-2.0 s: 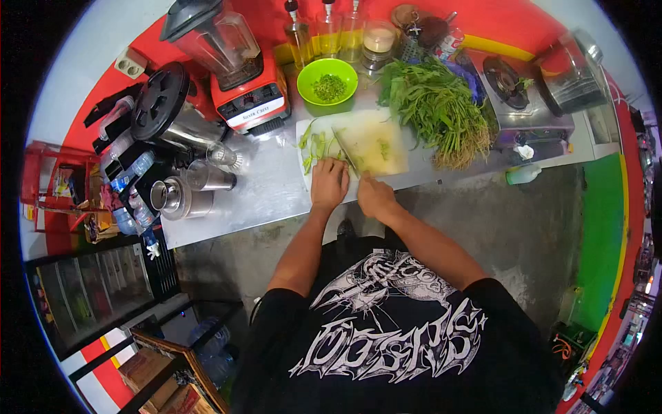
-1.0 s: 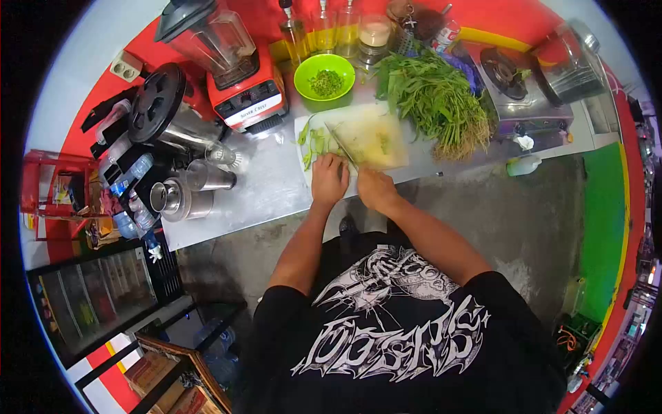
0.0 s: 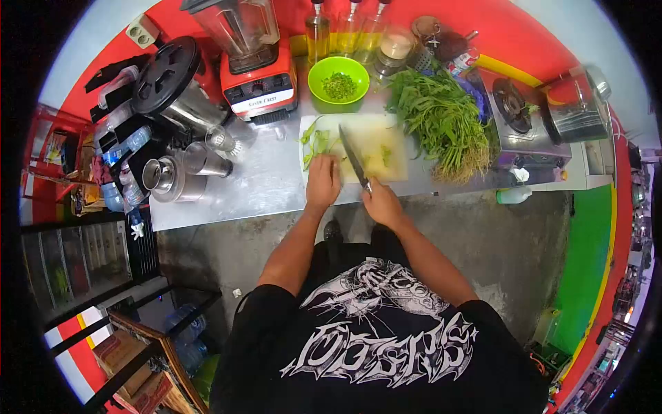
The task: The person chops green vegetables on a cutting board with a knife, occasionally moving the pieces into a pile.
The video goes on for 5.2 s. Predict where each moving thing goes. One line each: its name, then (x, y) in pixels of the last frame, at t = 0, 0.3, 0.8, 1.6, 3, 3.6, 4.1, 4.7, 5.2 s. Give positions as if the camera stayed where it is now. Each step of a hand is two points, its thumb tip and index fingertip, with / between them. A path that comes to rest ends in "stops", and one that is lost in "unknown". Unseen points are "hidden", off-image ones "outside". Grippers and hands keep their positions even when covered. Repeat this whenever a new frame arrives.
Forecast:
kitchen knife: (355, 161) (357, 170) (380, 168) (386, 168) (376, 166) (374, 164) (378, 163) (372, 159) (373, 159)
green vegetable stalk: (336, 158) (331, 157) (334, 159) (332, 156) (342, 165) (359, 163) stops
left hand: (336, 163)/(337, 158) (330, 164)/(329, 155) (334, 166)/(334, 156) (333, 158)/(332, 155) (343, 178)/(345, 169) (359, 179)/(369, 166) (359, 179)/(369, 165) (356, 178)/(369, 165) (352, 178)/(368, 165)
right hand: (365, 188)/(373, 182) (367, 197)/(375, 193) (387, 191)/(395, 187) (395, 191)/(401, 193) (386, 193)/(393, 193) (384, 194)/(391, 196) (386, 191)/(393, 190) (388, 186)/(391, 182) (385, 191)/(387, 187)

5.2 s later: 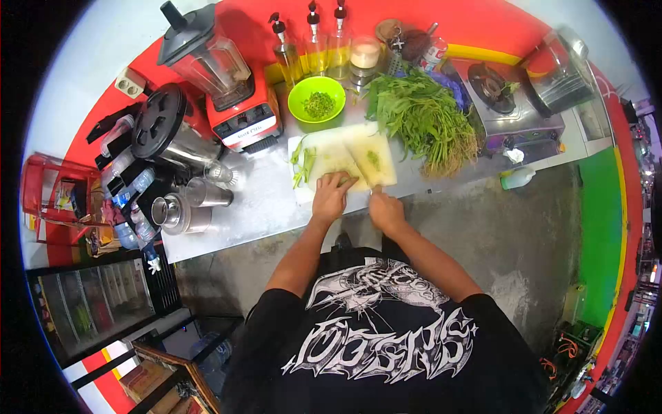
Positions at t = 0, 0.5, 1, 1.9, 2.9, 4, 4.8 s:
kitchen knife: (360, 169) (358, 170) (356, 165) (354, 166) (352, 164) (348, 170) (346, 172)

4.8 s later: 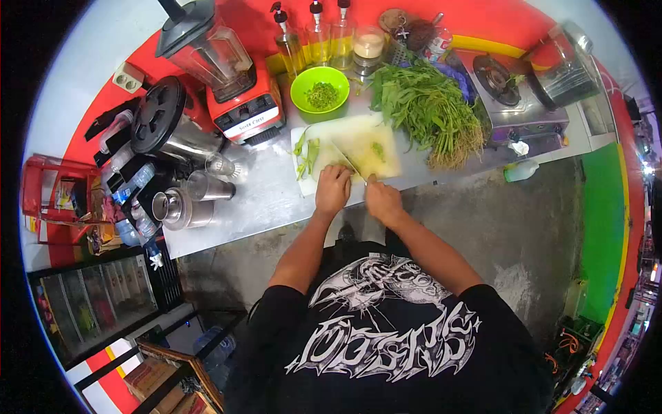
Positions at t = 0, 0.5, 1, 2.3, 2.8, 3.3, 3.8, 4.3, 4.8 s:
kitchen knife: (351, 164) (349, 161) (349, 161) (361, 154) (352, 153) (350, 152) (348, 151) (349, 156) (345, 151)
right hand: (374, 188)/(377, 184) (372, 189)/(374, 180) (367, 187)/(375, 183) (374, 178)/(382, 176) (360, 180)/(366, 180) (361, 183)/(365, 178) (358, 183)/(366, 177) (357, 183)/(366, 177) (355, 179)/(363, 176)

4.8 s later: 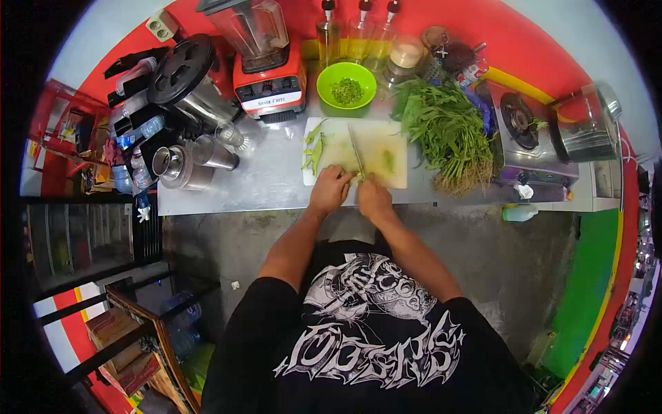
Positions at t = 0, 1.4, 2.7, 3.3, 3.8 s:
kitchen knife: (357, 152) (353, 154) (351, 158) (371, 159) (354, 156)

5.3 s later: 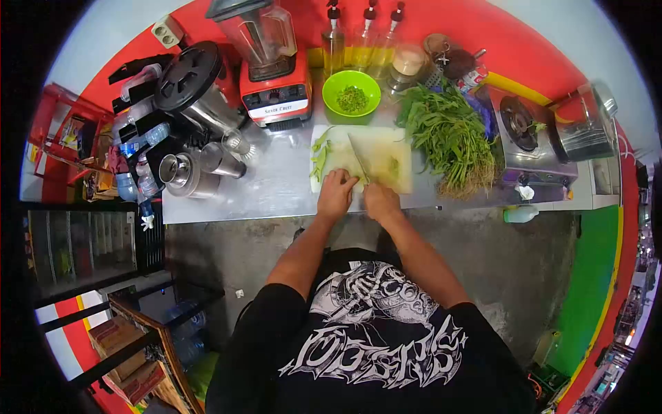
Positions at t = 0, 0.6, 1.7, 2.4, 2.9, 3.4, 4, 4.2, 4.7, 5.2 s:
kitchen knife: (359, 160) (358, 163) (354, 158) (384, 161) (366, 162) (364, 161) (361, 160) stops
left hand: (349, 187)/(357, 177) (349, 186)/(357, 176) (348, 182)/(351, 174) (351, 178)/(354, 172) (358, 174)/(358, 172) (356, 176)/(358, 172) stops
right hand: (371, 194)/(373, 189) (364, 188)/(370, 190) (358, 187)/(365, 192) (389, 183)/(397, 186) (373, 188)/(381, 186) (377, 190)/(379, 187) (372, 195)/(377, 187) stops

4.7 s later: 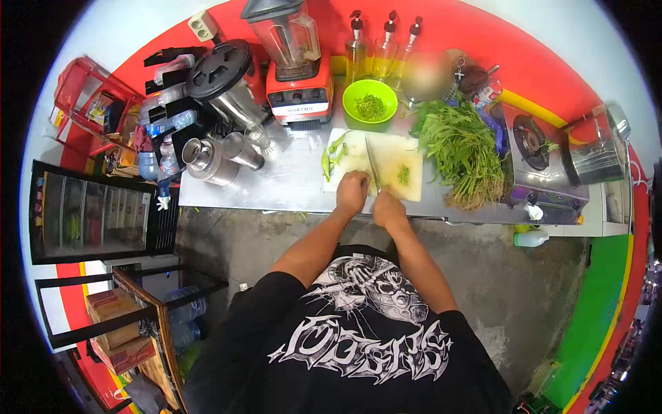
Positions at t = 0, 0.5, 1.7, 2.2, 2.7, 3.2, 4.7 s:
left hand: (365, 180)/(367, 177) (364, 181)/(366, 179) (364, 181)/(364, 178) (363, 182)/(365, 176) (364, 181)/(364, 176) (365, 182)/(366, 177) (341, 184)/(346, 174)

